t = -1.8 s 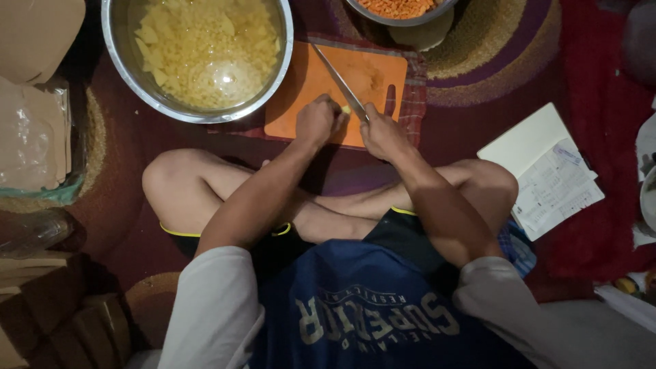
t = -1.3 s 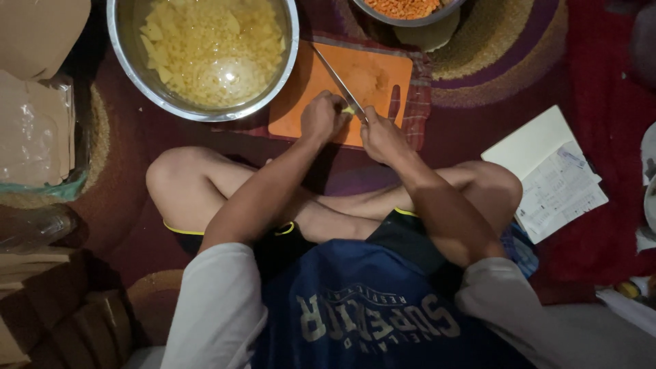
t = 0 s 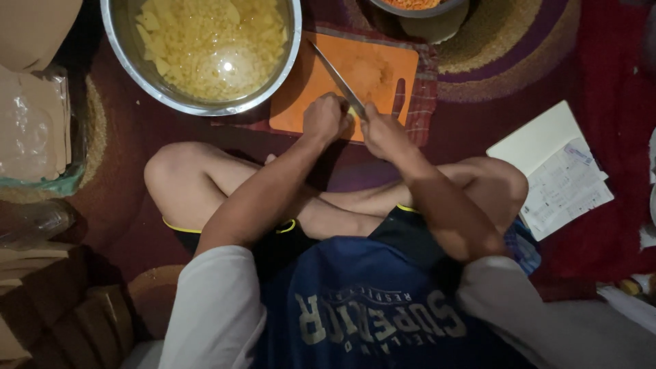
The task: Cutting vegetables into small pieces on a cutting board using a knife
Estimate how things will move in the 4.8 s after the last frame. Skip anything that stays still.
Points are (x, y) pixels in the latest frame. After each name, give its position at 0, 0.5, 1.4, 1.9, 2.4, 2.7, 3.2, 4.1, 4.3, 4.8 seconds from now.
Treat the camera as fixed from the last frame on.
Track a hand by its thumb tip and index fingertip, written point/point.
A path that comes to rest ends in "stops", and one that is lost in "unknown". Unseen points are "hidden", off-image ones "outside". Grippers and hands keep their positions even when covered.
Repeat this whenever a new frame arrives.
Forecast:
large kitchen knife with black handle: (352, 96) (346, 97) (355, 98) (351, 69) (328, 71) (393, 105) (379, 97) (355, 99) (354, 98) (351, 93)
yellow potato piece: (350, 112) (347, 115) (356, 111) (354, 77) hidden hidden hidden hidden hidden hidden
left hand: (349, 117)/(347, 111) (351, 115)/(342, 110) (356, 115)/(356, 102) (361, 100)/(369, 79) (227, 52)/(236, 42) (235, 4)/outside (240, 34)/(250, 24) (340, 98)/(341, 103) stops
right hand: (364, 127)/(366, 115) (359, 126)/(363, 116) (363, 122)/(367, 121) (367, 104)/(363, 102) (344, 100)/(331, 87) (402, 137)/(399, 128) (389, 123)/(381, 113) (369, 129)/(369, 117) (367, 130)/(368, 120) (363, 121)/(367, 102)

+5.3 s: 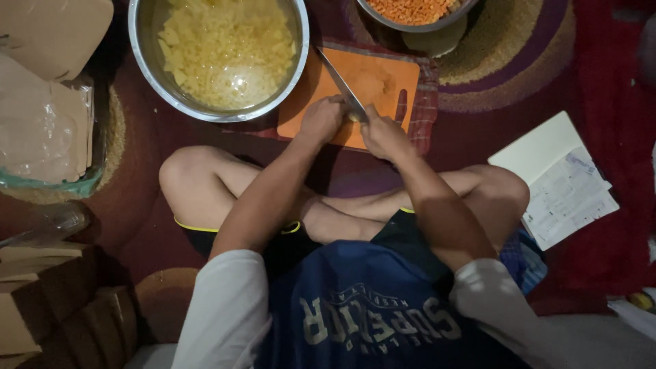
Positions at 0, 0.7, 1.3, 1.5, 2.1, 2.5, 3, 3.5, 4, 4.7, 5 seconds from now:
large kitchen knife with black handle: (354, 101) (352, 101) (372, 96) (373, 103) (360, 105) (361, 107) (357, 104) (352, 103) (350, 104) (365, 106) (358, 110)
left hand: (348, 111)/(348, 113) (348, 111)/(348, 111) (355, 119)/(359, 106) (357, 121)/(358, 117) (353, 129)/(351, 115) (351, 128)/(349, 113) (353, 127)/(350, 116) (346, 116)/(347, 115) (340, 117)/(341, 118) (354, 126)/(356, 112) (355, 127)/(352, 109)
right hand: (364, 127)/(367, 115) (363, 129)/(366, 114) (379, 123)/(383, 118) (378, 128)/(384, 122) (365, 136)/(370, 127) (367, 138)/(373, 127) (363, 131)/(369, 123) (359, 132)/(366, 121) (357, 135)/(362, 126) (372, 126)/(375, 126) (364, 127)/(366, 138)

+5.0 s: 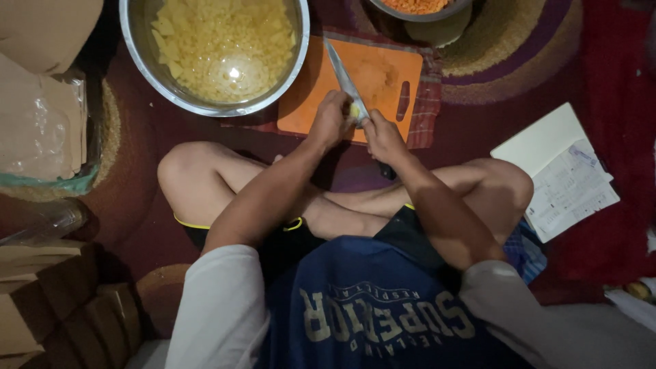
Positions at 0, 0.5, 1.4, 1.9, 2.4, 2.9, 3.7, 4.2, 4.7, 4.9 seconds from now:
large kitchen knife with black handle: (357, 101) (324, 57) (388, 90) (376, 96) (381, 94) stops
yellow potato piece: (355, 110) (321, 69) hidden hidden hidden hidden hidden hidden hidden hidden
left hand: (354, 119)/(351, 101) (326, 80)/(325, 50) (226, 42)/(232, 33) (284, 66)/(281, 37) (269, 63)/(275, 54) (267, 62)/(271, 61) (277, 57)/(276, 60) (273, 64)/(269, 57) (265, 45)/(264, 45) (270, 52)/(266, 47)
right hand: (363, 119)/(366, 130) (336, 83)/(338, 101) (403, 115)/(398, 118) (386, 129)/(386, 109) (302, 269)/(295, 263) (303, 307)/(304, 303) (317, 305)/(316, 299) (393, 184)/(380, 174) (406, 169)/(394, 161) (404, 164)/(394, 155)

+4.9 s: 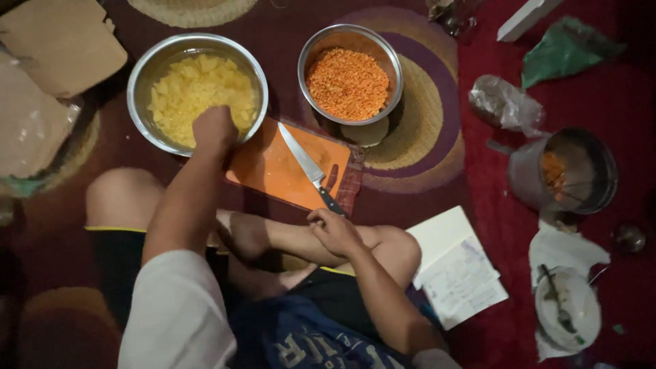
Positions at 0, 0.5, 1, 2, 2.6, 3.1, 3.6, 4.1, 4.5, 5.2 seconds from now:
large kitchen knife with black handle: (314, 172) (314, 172) (314, 172) (310, 173) (301, 166) (296, 167) (295, 165) (309, 159) stops
left hand: (227, 123)/(227, 120) (196, 129)/(196, 123) (195, 125)/(198, 121) (287, 175)/(291, 172) (286, 167)/(287, 162) (290, 167)/(291, 166) (292, 171)/(292, 171) (290, 166)/(293, 163) (293, 170)/(295, 167) (296, 170)/(296, 168)
right hand: (313, 226)/(307, 219) (204, 208)/(230, 192) (210, 272)/(221, 257) (308, 200)/(320, 176) (304, 187)/(306, 178) (301, 187)/(302, 177) (299, 183)/(302, 177) (309, 176)/(312, 172) (306, 182)/(310, 180) (307, 181)/(310, 177)

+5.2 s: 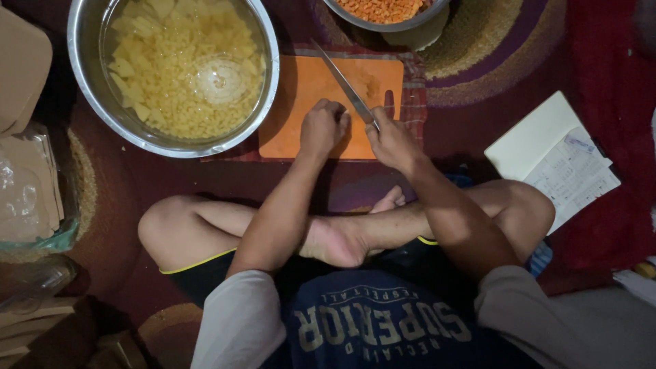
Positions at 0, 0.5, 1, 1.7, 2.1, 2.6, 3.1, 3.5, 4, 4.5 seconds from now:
large kitchen knife with black handle: (358, 104) (352, 110) (351, 109) (352, 113) (353, 101) (357, 112) (350, 120) (316, 112) (356, 107) (375, 124)
left hand: (346, 116)/(343, 112) (341, 120)/(339, 116) (344, 121)/(344, 117) (345, 121)/(341, 119) (344, 123)/(343, 119) (350, 123)/(351, 113) (347, 125)/(347, 118) (317, 115)/(312, 106) (218, 78)/(218, 80) (293, 91)/(301, 89)
right hand: (371, 130)/(370, 122) (365, 136)/(367, 129) (364, 133)/(366, 124) (362, 137)/(366, 132) (363, 130)/(368, 122) (366, 130)/(369, 129) (359, 139)/(361, 149) (327, 129)/(334, 133) (365, 124)/(363, 127) (379, 139)/(388, 143)

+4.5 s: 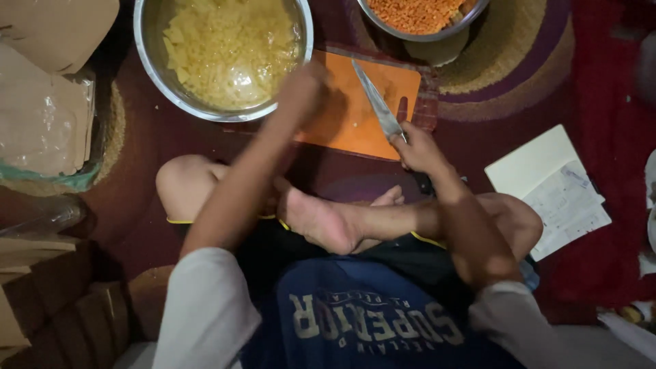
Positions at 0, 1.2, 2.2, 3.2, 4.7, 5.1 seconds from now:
large kitchen knife with black handle: (388, 122) (391, 120) (395, 115) (394, 112) (375, 113) (373, 112)
left hand: (320, 80)/(328, 81) (379, 124)/(387, 121) (298, 55)/(289, 59) (363, 120)/(365, 114) (361, 124)/(365, 130) (364, 125)/(366, 129)
right hand: (390, 136)/(397, 141) (396, 132)/(389, 130) (400, 128)/(396, 130) (399, 130)/(399, 122) (382, 138)/(387, 131) (376, 132)/(382, 124)

